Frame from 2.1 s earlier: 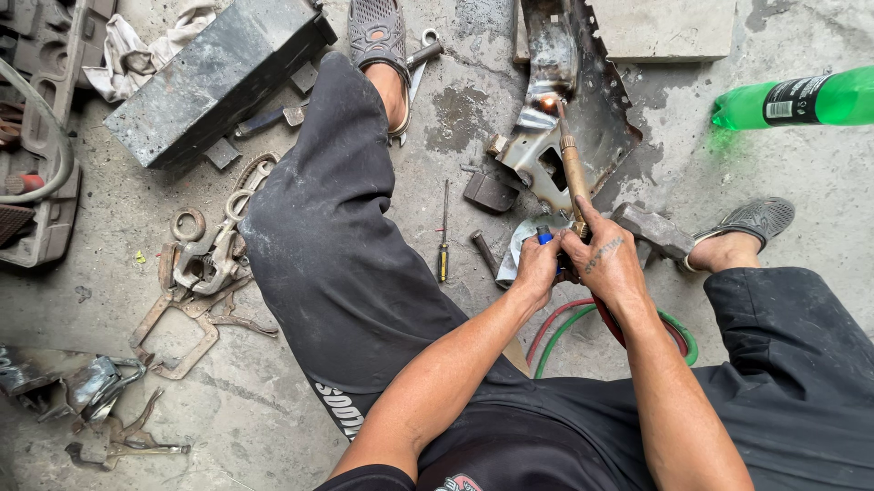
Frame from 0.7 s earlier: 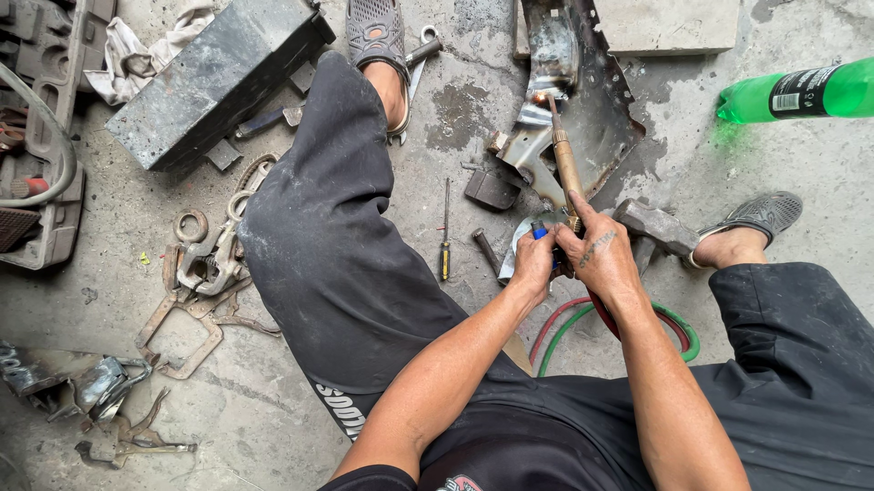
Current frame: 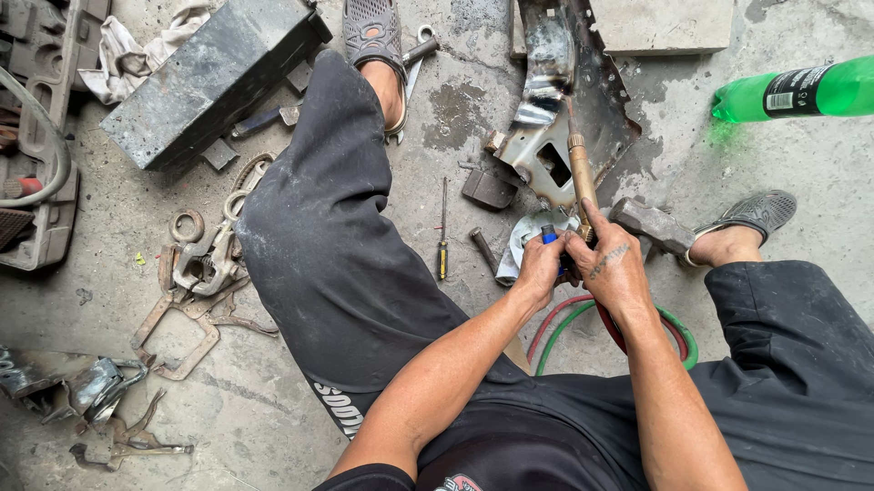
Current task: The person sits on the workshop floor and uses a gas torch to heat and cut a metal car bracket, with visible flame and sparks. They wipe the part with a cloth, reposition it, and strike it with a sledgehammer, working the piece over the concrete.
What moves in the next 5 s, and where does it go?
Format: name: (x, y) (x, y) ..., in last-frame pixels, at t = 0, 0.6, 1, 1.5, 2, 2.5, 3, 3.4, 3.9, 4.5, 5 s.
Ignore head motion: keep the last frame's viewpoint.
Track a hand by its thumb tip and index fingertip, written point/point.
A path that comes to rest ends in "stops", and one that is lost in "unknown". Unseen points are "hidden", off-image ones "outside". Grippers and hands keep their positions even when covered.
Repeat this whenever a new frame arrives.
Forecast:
brass gas torch with hoses: (583, 175) (576, 172) (581, 174) (570, 172) (585, 175) (572, 171) (584, 174) (573, 173) (571, 170) (563, 170) (558, 168)
blue lighter: (549, 237) (544, 233) (549, 236) (538, 232) (550, 236) (540, 231) (550, 235) (543, 233) (542, 232) (536, 229) (532, 228)
left hand: (567, 232)/(575, 244) (562, 229)/(570, 240) (566, 232)/(573, 243) (555, 227)/(564, 238) (567, 233)/(574, 244) (557, 227)/(566, 237) (568, 232)/(575, 244) (560, 228)/(568, 237) (557, 226)/(567, 233) (552, 224)/(564, 233) (548, 222)/(562, 230)
right hand: (568, 235)/(586, 202) (564, 234)/(582, 198) (567, 234)/(587, 199) (559, 230)/(576, 192) (568, 235)/(589, 200) (561, 229)/(579, 195) (570, 234)/(589, 200) (565, 230)/(579, 193) (563, 229)/(579, 193) (557, 225)/(572, 190) (553, 227)/(567, 190)

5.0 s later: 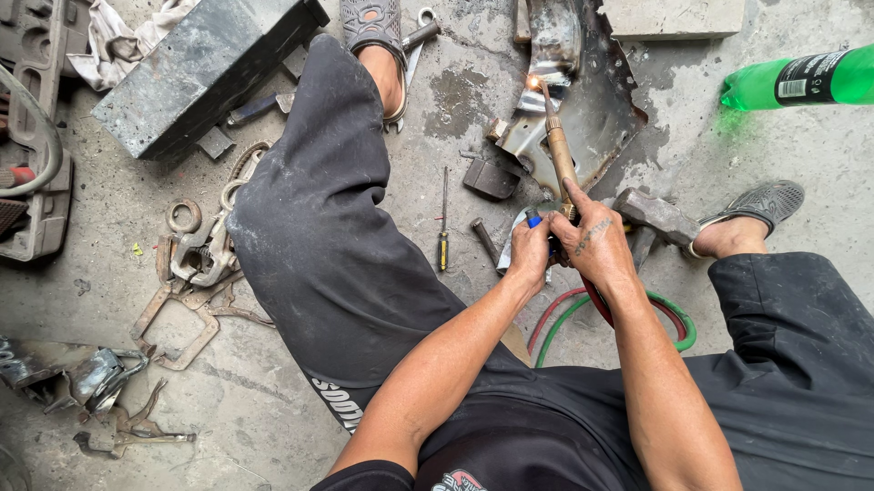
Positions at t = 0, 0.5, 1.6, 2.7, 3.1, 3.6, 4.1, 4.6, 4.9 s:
brass gas torch with hoses: (561, 158) (577, 163) (569, 158) (590, 163) (587, 160) (578, 159) (589, 162) (573, 157) (576, 158)
blue lighter: (534, 220) (546, 226) (540, 221) (555, 226) (553, 226) (548, 223) (555, 225) (543, 220) (545, 222)
left hand: (550, 214)/(564, 222) (563, 220)/(572, 229) (556, 216)/(566, 224) (571, 222)/(580, 233) (570, 220)/(578, 231) (564, 217)/(574, 227) (572, 221)/(581, 234) (558, 215)/(568, 223) (561, 217)/(572, 226)
right hand: (555, 219)/(570, 181) (566, 223)/(582, 189) (559, 216)/(576, 179) (572, 222)/(595, 187) (570, 220)/(594, 187) (565, 217)/(583, 183) (572, 221)/(595, 185) (560, 215)/(580, 178) (563, 219)/(582, 185)

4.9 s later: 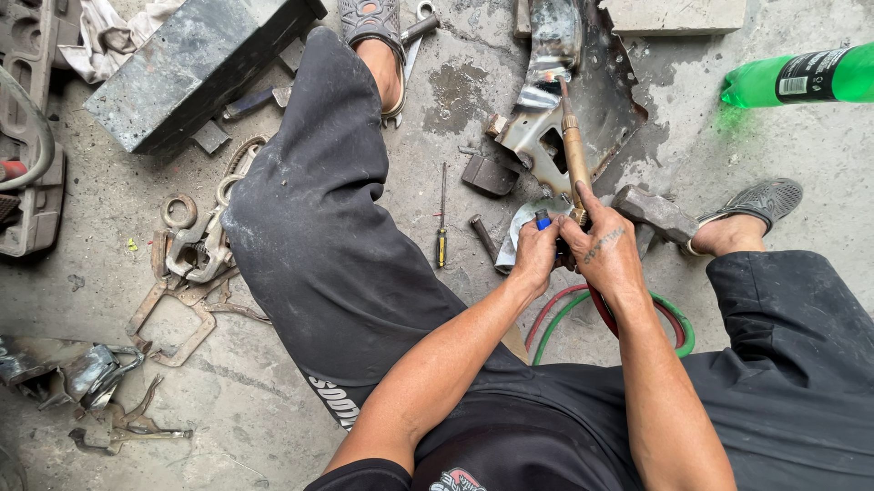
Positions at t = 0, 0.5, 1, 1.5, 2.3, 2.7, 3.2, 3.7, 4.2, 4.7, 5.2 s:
right hand: (562, 219)/(581, 185) (565, 220)/(586, 184) (557, 215)/(576, 180) (560, 215)/(578, 179) (558, 215)/(576, 179) (553, 211)/(567, 173) (561, 216)/(579, 181) (553, 214)/(572, 176) (568, 222)/(591, 185) stops

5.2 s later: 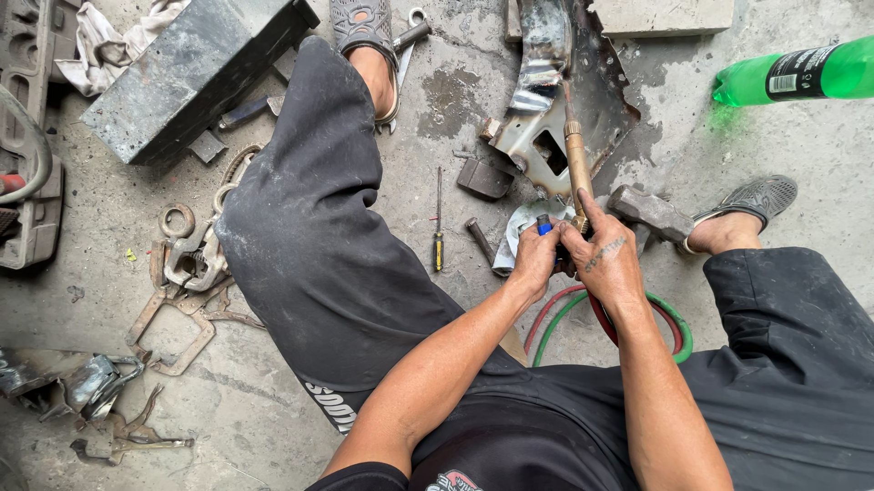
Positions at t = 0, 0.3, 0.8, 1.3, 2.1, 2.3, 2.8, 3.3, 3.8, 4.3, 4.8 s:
brass gas torch with hoses: (578, 164) (579, 163) (561, 161) (561, 161) (550, 160) (554, 159) stops
blue lighter: (545, 226) (544, 227) (533, 223) stops
left hand: (561, 222)/(569, 232) (561, 222)/(569, 234) (548, 219)/(556, 228) stops
right hand: (561, 225)/(584, 192) (563, 226)/(585, 192) (550, 222)/(568, 185) (552, 223)/(568, 188) (544, 217)/(559, 180) stops

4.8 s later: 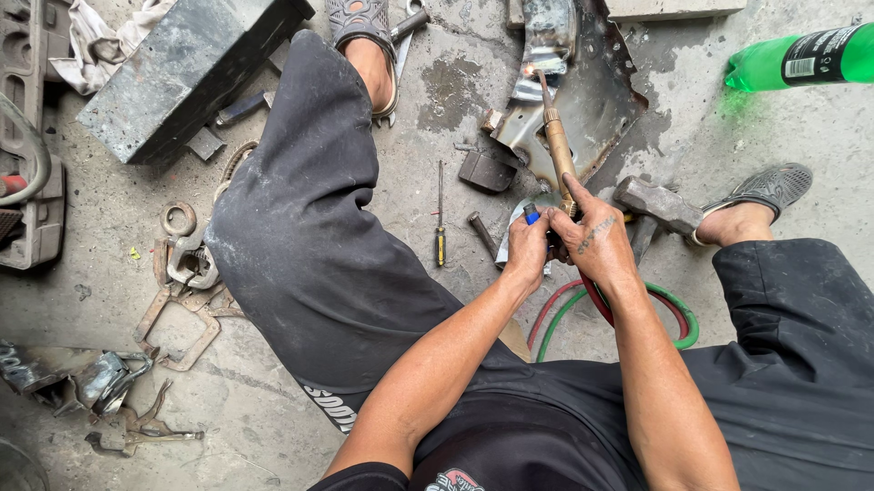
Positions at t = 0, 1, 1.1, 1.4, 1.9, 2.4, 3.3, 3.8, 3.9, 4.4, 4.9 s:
brass gas torch with hoses: (561, 151) (562, 150) (561, 153) (554, 151) (561, 153) (564, 152) (573, 154) (569, 153) (564, 152) (581, 155) (574, 154)
right hand: (554, 214)/(569, 174) (554, 211)/(572, 171) (554, 212)/(570, 175) (548, 211)/(563, 173) (550, 213)/(570, 176) (553, 215)/(571, 178) (559, 215)/(581, 180) (556, 214)/(575, 178) (552, 212)/(571, 175) (563, 218)/(588, 182) (559, 216)/(581, 181)

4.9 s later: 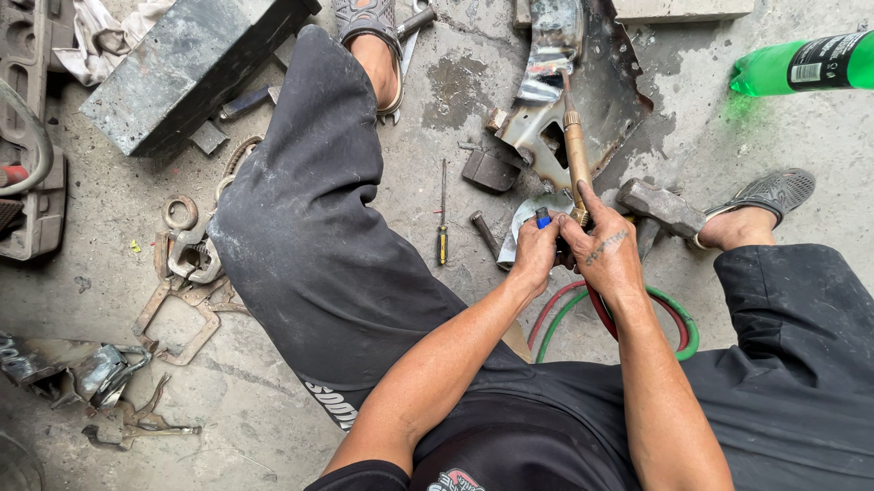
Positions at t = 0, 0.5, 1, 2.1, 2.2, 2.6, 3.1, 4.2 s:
brass gas torch with hoses: (576, 155) (579, 156) (567, 154) (563, 151) (567, 152) (558, 149) (556, 147) (567, 152)
left hand: (560, 214)/(569, 226) (562, 218)/(570, 229) (551, 212)/(560, 220) (549, 211)/(558, 218) (552, 213)/(560, 220) (547, 207)/(556, 217) (544, 206)/(555, 214) (552, 212)/(560, 220)
right hand: (560, 217)/(584, 183) (562, 220)/(587, 184) (554, 214)/(574, 178) (551, 213)/(571, 177) (552, 213)/(573, 175) (546, 209)/(565, 171) (547, 206)/(565, 171) (555, 214)/(576, 176)

